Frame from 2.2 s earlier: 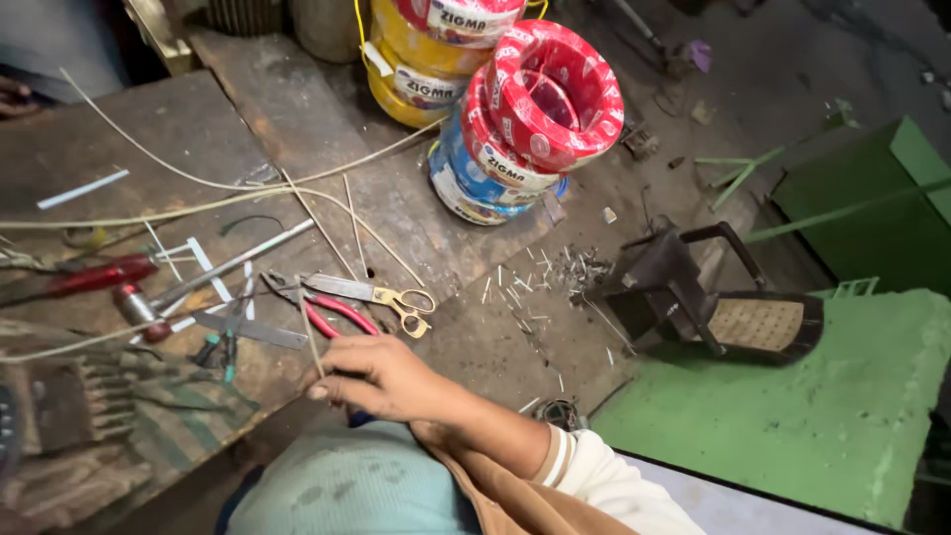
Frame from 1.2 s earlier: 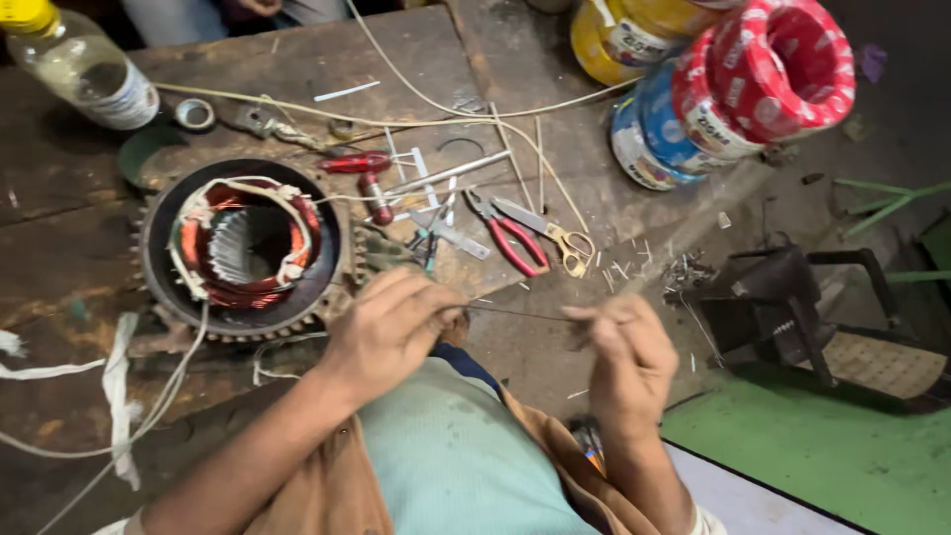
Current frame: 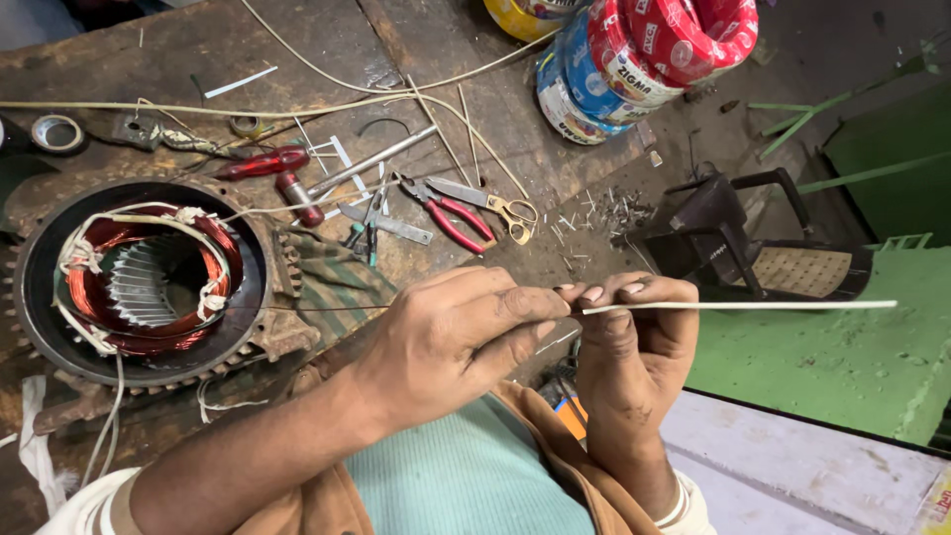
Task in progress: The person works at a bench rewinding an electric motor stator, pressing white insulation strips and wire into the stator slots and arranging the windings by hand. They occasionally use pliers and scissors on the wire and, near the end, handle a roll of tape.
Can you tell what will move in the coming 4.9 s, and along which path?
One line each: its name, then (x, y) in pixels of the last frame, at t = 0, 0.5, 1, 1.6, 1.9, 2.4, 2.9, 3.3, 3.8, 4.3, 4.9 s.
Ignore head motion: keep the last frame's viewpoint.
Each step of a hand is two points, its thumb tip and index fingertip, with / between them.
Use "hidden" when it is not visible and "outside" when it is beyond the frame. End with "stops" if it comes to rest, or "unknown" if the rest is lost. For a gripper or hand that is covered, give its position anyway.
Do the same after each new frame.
short white insulation sleeve: (739, 305) (733, 325) (758, 371) (414, 274) (329, 309) (275, 345) (314, 315) (147, 384) (179, 379) (234, 353) (243, 343)
short white insulation sleeve: (438, 131) (438, 131) (438, 131) (438, 131) (438, 131) (438, 131) (438, 131) (438, 131) (438, 131) (418, 261) (165, 218)
left hand: (543, 335)/(561, 305) (544, 343)/(557, 316) (543, 353)/(538, 309) (387, 330)/(367, 267) (302, 329)/(304, 298) (280, 357)/(282, 326) (246, 308)/(238, 309) (179, 382)/(157, 389) (279, 366)/(266, 367) (276, 388)/(269, 383) (58, 311)/(4, 294)
right hand: (616, 313)/(632, 299) (617, 321)/(632, 309) (582, 339)/(599, 331) (359, 307)/(358, 287) (412, 317)/(406, 281) (470, 420)/(446, 424) (483, 346)/(471, 347) (475, 173)/(482, 168) (467, 159)/(470, 146) (481, 241)/(466, 236) (233, 207)/(221, 193)

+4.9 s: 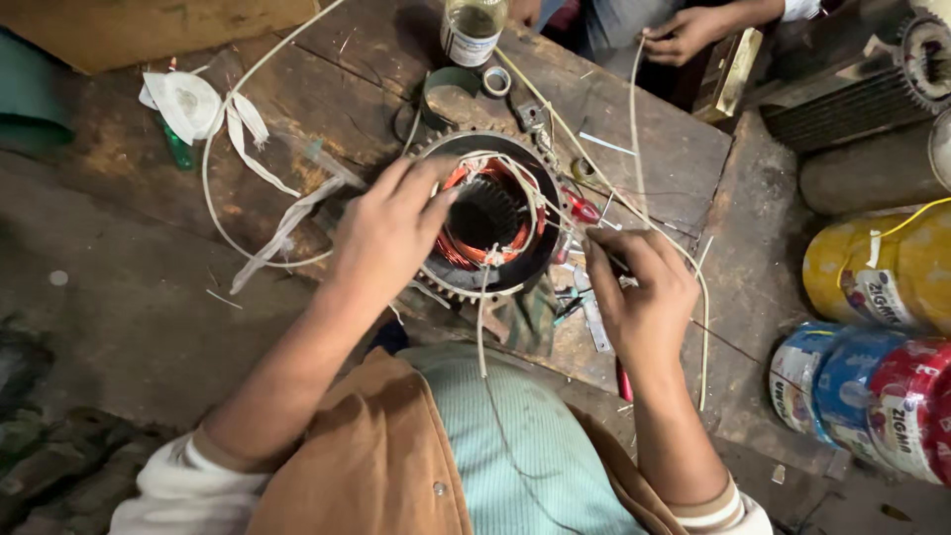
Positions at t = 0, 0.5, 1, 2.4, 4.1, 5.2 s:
short white insulation sleeve: (572, 223) (560, 169) hidden hidden hidden hidden
cardboard box of scraps: (149, 27) (149, 27) (149, 27) outside (140, 38) (140, 38)
left hand: (451, 199)/(445, 167) (497, 165)/(502, 161) (438, 171)/(442, 157) (200, 104)/(190, 106) (198, 168)/(169, 145) (307, 369)/(284, 371)
right hand: (591, 246)/(597, 234) (600, 201)/(608, 191) (576, 267)/(571, 265) (557, 289)/(567, 294) outside/(577, 533) (667, 319)/(681, 320)

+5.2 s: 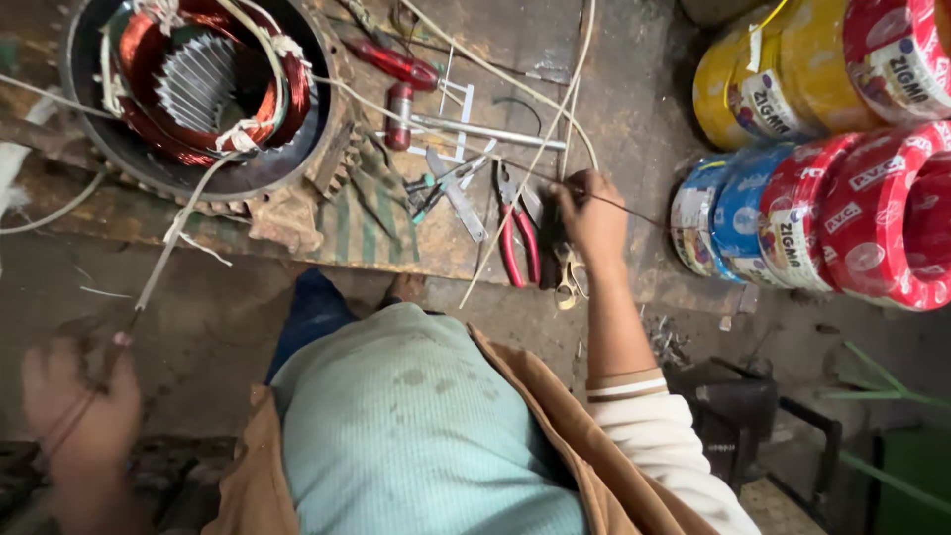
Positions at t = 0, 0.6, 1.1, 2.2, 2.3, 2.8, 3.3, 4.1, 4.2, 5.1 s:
long white insulation sleeve: (52, 217) (52, 217) outside (153, 178) (223, 233) (286, 305) (290, 313) (474, 299) (548, 190) (676, 186)
brass-handled scissors: (562, 260) (562, 260) (562, 260) (562, 260) (562, 260) (562, 260) (562, 260) (571, 254) (568, 253) (539, 269)
left hand: (121, 345)/(88, 354) (101, 221)/(53, 195) (133, 278)/(128, 266) (124, 148)/(110, 90) (178, 189)/(193, 158) (244, 253)/(260, 241) (230, 284)/(250, 260) (865, 16)/(842, 57) outside/(776, 13) (529, 230)/(522, 220)
right hand: (557, 188)/(572, 186) (582, 185)/(584, 181) (280, 294)/(264, 249) (285, 315)/(276, 279) (286, 315)/(281, 282) (324, 337)/(324, 298) (347, 358)/(361, 328) (561, 297)/(584, 278) (556, 298)/(576, 280) (530, 307)/(542, 324)

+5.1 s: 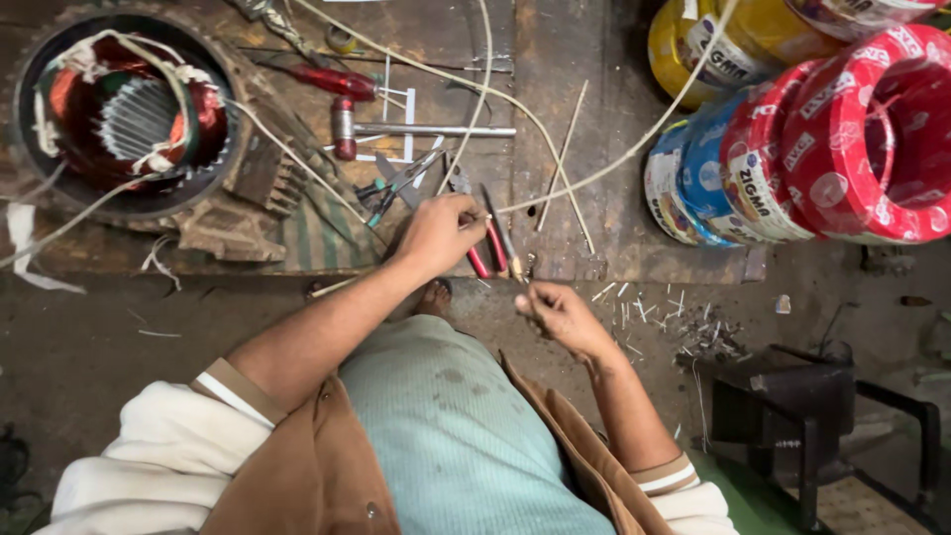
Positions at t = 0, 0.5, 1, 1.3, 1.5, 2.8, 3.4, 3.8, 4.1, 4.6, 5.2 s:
long white insulation sleeve: (632, 152) (618, 135) stops
cut length of white sleeve: hidden hidden (623, 232) (567, 300) (560, 270) (476, 273) (385, 278) (200, 245) (210, 286) (79, 299) (42, 237)
brass-handled scissors: (510, 256) (544, 240) (482, 232) stops
left hand: (490, 218)/(484, 210) (519, 308)/(531, 286) (103, 323)/(24, 340) (282, 311)/(269, 294) (329, 303)/(318, 288) (246, 268)/(245, 252) (220, 264)/(228, 233) (179, 255)/(185, 233) (147, 232)/(152, 218) (130, 326)/(137, 310) (123, 398)/(144, 369)
right hand: (515, 297)/(532, 313) (554, 264)/(530, 270) (557, 299)/(552, 283) (434, 306)/(443, 281) (409, 299)/(423, 273) (319, 292)/(327, 274) (251, 268)/(279, 266) (216, 263)/(240, 245) (307, 347)/(327, 333) (84, 494)/(92, 473) (236, 400)/(228, 398)

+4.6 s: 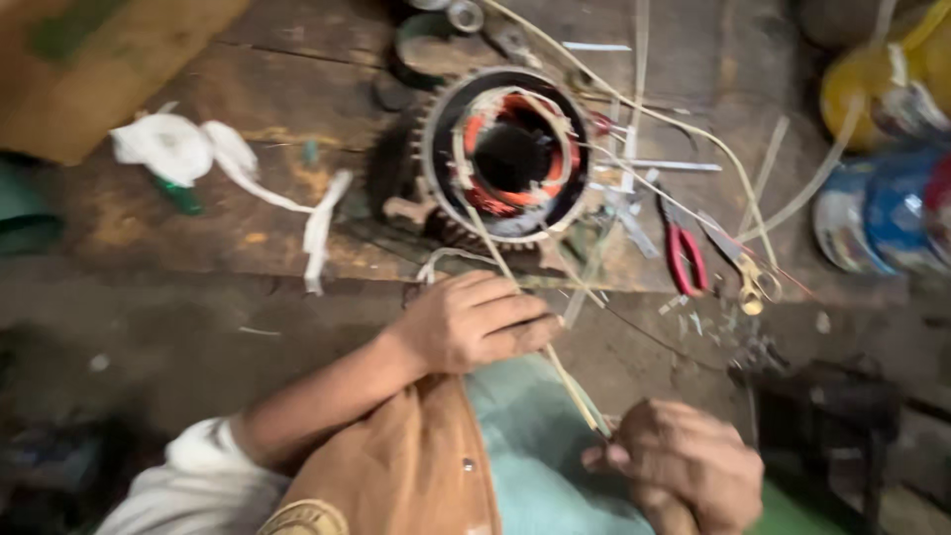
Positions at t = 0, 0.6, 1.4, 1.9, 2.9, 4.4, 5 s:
short white insulation sleeve: (572, 272) (572, 272) (572, 272) (561, 241) (569, 215) (584, 196) (581, 192)
cut length of white sleeve: (528, 312) (506, 254) (484, 237) (479, 243) (488, 234) (574, 207) (578, 210)
left hand: (528, 334)/(553, 322) (584, 394)/(585, 371) (530, 254)/(512, 265) (531, 234)/(525, 226) (539, 222)/(524, 219) (505, 216)/(526, 200) (505, 232)/(525, 216)
right hand: (645, 467)/(634, 452) (673, 398)/(668, 396) (610, 250)/(621, 222) (617, 267)/(620, 251) (601, 249)/(605, 234) (610, 229)/(614, 219) (611, 255)/(612, 250)

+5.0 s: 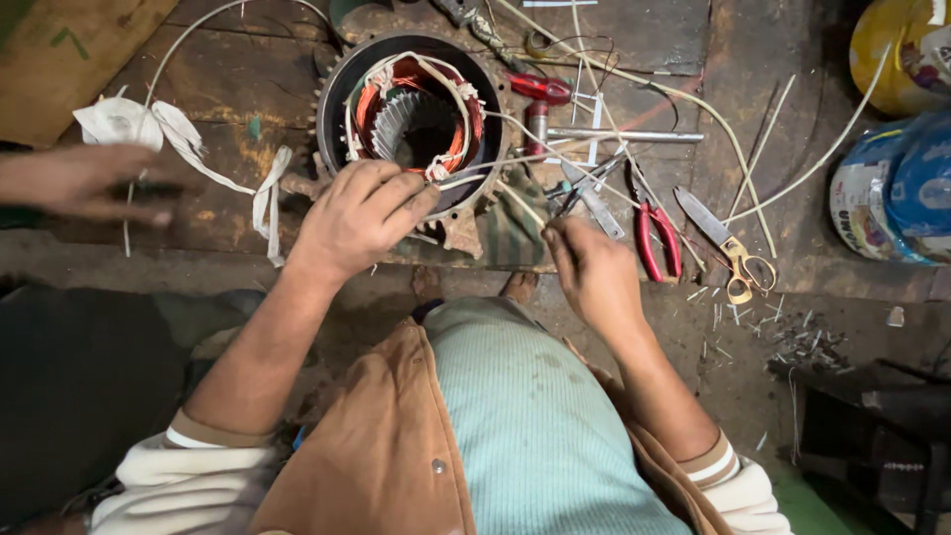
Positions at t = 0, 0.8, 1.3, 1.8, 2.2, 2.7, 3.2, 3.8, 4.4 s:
short white insulation sleeve: (490, 165) (498, 164) (342, 73) (372, 70) stops
short white insulation sleeve: hidden outside outside outside (783, 56) (712, 124) (480, 84) (550, 117) (658, 137)
left hand: (415, 209)/(433, 192) (407, 204)/(432, 183) (410, 167)/(410, 117) (393, 263)/(387, 242) (431, 284)/(439, 271) (492, 265)/(510, 238) (475, 119)/(494, 78) (489, 124)/(487, 123) (575, 176)/(598, 149)
right hand: (550, 236)/(556, 230) (542, 265)/(545, 255) (611, 286)/(621, 261) (758, 235)/(759, 227) (821, 197)/(819, 182) (747, 181)/(754, 168) (572, 162)/(565, 139) (655, 206)/(652, 183) (658, 208)/(672, 173)

